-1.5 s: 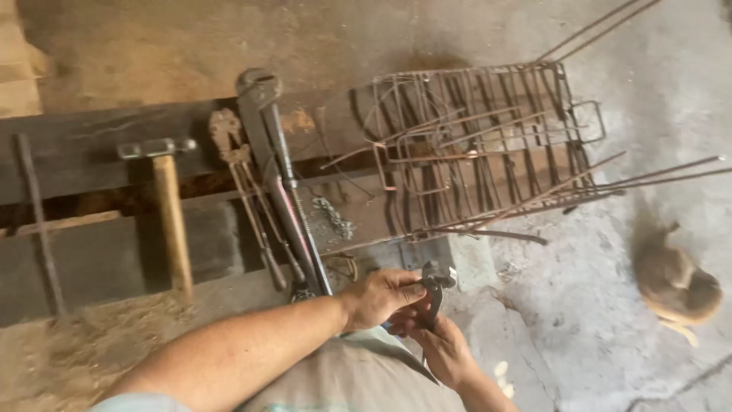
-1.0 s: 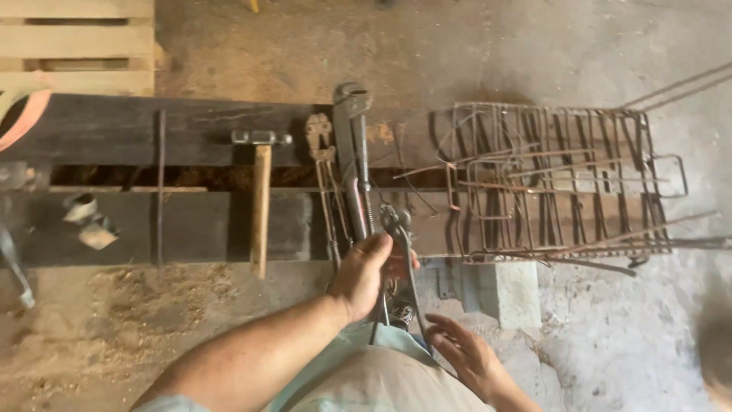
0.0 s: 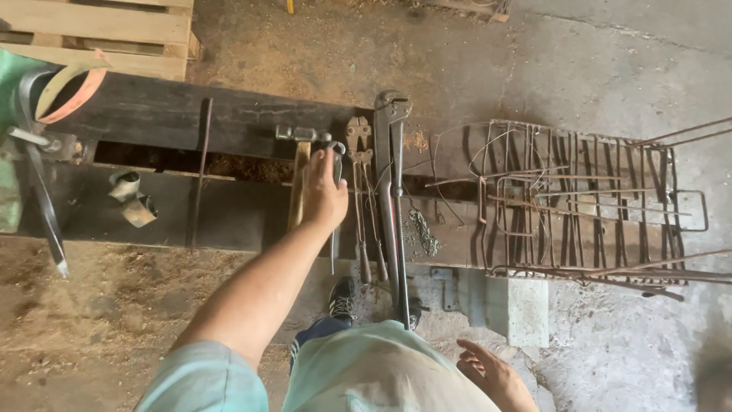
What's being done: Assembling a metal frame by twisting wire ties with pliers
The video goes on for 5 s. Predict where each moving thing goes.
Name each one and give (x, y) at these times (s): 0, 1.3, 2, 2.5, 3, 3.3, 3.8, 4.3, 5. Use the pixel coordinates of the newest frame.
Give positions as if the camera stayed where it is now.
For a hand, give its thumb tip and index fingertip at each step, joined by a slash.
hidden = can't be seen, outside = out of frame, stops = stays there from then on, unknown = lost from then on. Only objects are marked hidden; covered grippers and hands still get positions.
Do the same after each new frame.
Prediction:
steel end-cutting pliers: (336, 189) (407, 216) stops
thin piece of tie wire: hidden hidden outside (728, 375) (717, 367) (678, 357) (672, 353) (627, 311) (627, 287)
left hand: (343, 183)/(330, 147) (603, 374)/(594, 378) outside outside (700, 382)/(690, 381) (652, 363)/(651, 352) (661, 369)/(660, 374) (598, 328)/(602, 323) (590, 301)/(590, 292)
right hand: (461, 365)/(457, 342) (623, 390)/(620, 372) outside outside/(713, 368) outside/(728, 352) outside/(711, 353) (692, 344)/(692, 340) (674, 305)/(664, 292) (679, 288)/(659, 279)

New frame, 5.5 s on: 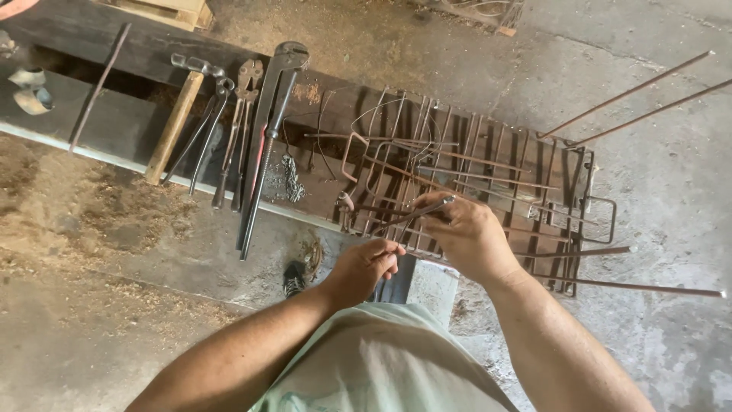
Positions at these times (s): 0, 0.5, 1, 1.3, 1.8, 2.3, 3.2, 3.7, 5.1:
thin piece of tie wire: (406, 235) (405, 228) (403, 244) (422, 234) (421, 211) (419, 189) (377, 208) (388, 226) (403, 244)
left hand: (392, 255)/(402, 251) (393, 248)/(402, 242) (384, 285)/(385, 283) (394, 285)/(391, 292) (529, 225)/(495, 230) (400, 142)/(387, 142) (343, 195)/(351, 184) (367, 278)/(377, 227) (398, 268)/(395, 278)
right hand: (419, 227)/(411, 213) (421, 220)/(415, 210) (431, 221)/(421, 220) (432, 227)/(428, 225) (432, 240)/(438, 241) (412, 229)/(426, 231) (402, 223)/(412, 220) (403, 227)/(415, 223) (407, 230)/(418, 237)

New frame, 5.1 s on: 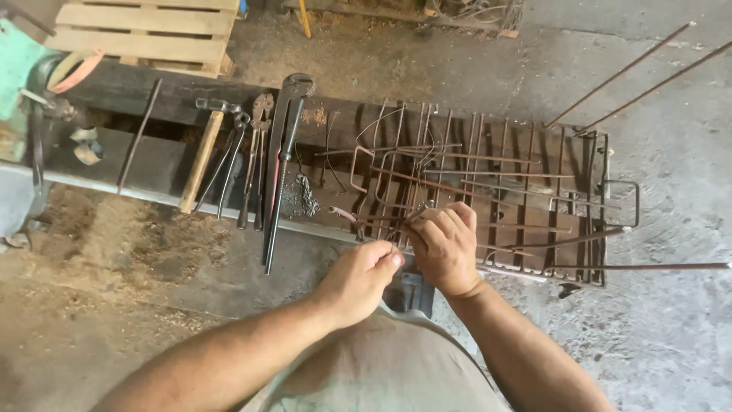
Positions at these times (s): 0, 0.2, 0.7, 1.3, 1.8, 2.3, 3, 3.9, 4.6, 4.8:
steel end-cutting pliers: (228, 159) (228, 159) (228, 159) (228, 159) (228, 159) (228, 159) (228, 159) (228, 159) (191, 143) (186, 141)
thin piece of tie wire: (401, 237) (409, 240) (408, 247) (405, 258) (402, 254) (401, 254) (412, 260) hidden (405, 288) (405, 288)
left hand: (397, 259)/(398, 271) (411, 256)/(412, 266) (394, 264)/(410, 261) (368, 263)/(378, 280) (365, 269)/(377, 279) (366, 270)/(380, 283) (392, 278)/(414, 275) (257, 244)/(271, 231) (214, 177)/(206, 152) (213, 169)/(209, 170)
right hand: (404, 224)/(415, 230) (410, 224)/(413, 225) (427, 222)/(427, 215) (395, 229)/(389, 220) (410, 222)/(394, 222) (405, 222)/(392, 226) (417, 218)/(400, 226) (420, 261)/(389, 255) (357, 365)/(366, 354) (347, 347)/(360, 340)

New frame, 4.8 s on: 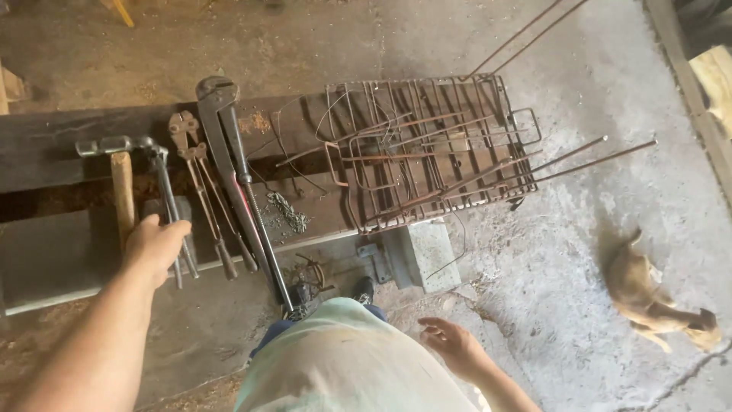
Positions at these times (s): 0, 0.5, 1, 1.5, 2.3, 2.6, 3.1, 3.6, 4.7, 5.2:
steel end-cutting pliers: (170, 208) (304, 262) (534, 342) (534, 324) (480, 261) (477, 255) (478, 258) (475, 257) (468, 258) (462, 258)
thin piece of tie wire: (455, 259) (455, 259) (455, 259) (455, 259) (461, 244) (462, 238) (460, 238) (461, 238) (458, 240) (455, 242)
left hand: (186, 229)/(181, 233) (333, 313)/(344, 295) (562, 372)/(580, 354) (554, 320)/(532, 318) (469, 258)/(462, 255) (465, 255)/(455, 272) (459, 257)/(448, 272) (458, 258)/(445, 273) (454, 259)/(442, 274) (453, 257)/(438, 274)
right hand: (422, 334)/(419, 323) (405, 356)/(388, 300) (479, 348)/(461, 330) (507, 333)/(489, 337) (487, 289)/(473, 285) (481, 285)/(470, 287) (484, 292)/(470, 285) (478, 295)/(467, 292) (460, 307)/(467, 318) (453, 300)/(438, 298)

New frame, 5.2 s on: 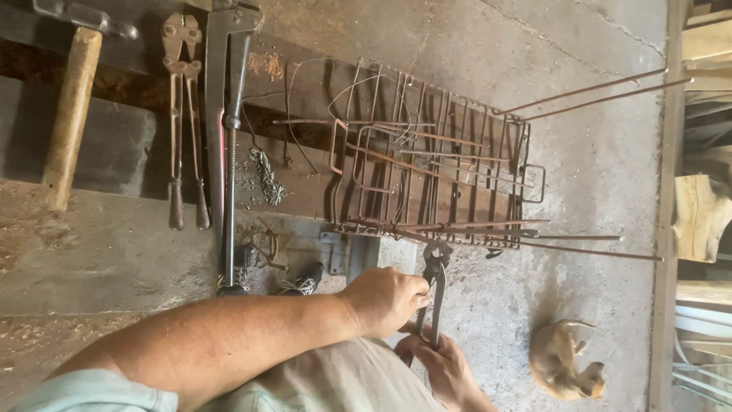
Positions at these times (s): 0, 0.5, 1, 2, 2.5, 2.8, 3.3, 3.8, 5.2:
steel end-cutting pliers: (432, 295) (429, 300) (430, 304) (434, 304) (440, 301) (439, 300) (442, 298) (441, 305) (415, 302)
thin piece of tie wire: (432, 278) (432, 277) (433, 278) (432, 281) (430, 282) (427, 280) (427, 278) (425, 276) (442, 306)
left hand: (428, 299)/(406, 311) (424, 296)/(406, 306) (424, 295)/(403, 308) (422, 294)/(407, 304) (419, 296)/(405, 302) (414, 292)/(401, 304) (396, 290)/(399, 306) (413, 293)/(400, 303) (418, 329)/(403, 334)
right hand: (409, 338)/(394, 329) (421, 347)/(401, 338) (417, 346)/(405, 327) (420, 352)/(409, 334) (412, 343)/(403, 334) (406, 341)/(397, 341) (408, 343)/(399, 356) (415, 366)/(412, 373) (406, 359)/(389, 352)

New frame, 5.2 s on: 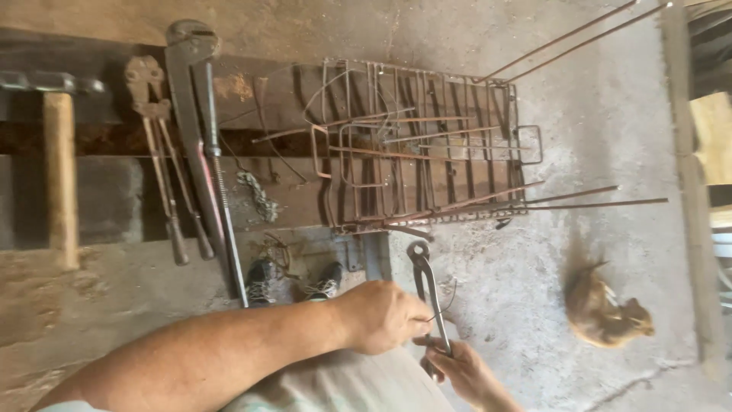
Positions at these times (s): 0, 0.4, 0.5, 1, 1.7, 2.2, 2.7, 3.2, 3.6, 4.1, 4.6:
steel end-cutting pliers: (430, 295) (418, 315) (416, 318) (403, 339) (434, 325) (435, 287) (439, 280) stops
thin piece of tie wire: (448, 300) hidden hidden hidden (144, 203) stops
left hand: (427, 326)/(415, 333) (195, 259)/(194, 264) (173, 247)/(171, 252) (152, 221)/(139, 200) (436, 326)/(446, 317) (456, 269)/(436, 291) (460, 257)/(454, 280) (452, 257)/(456, 277) (454, 258)/(461, 276) (455, 254)/(458, 276) (453, 254)/(455, 278)

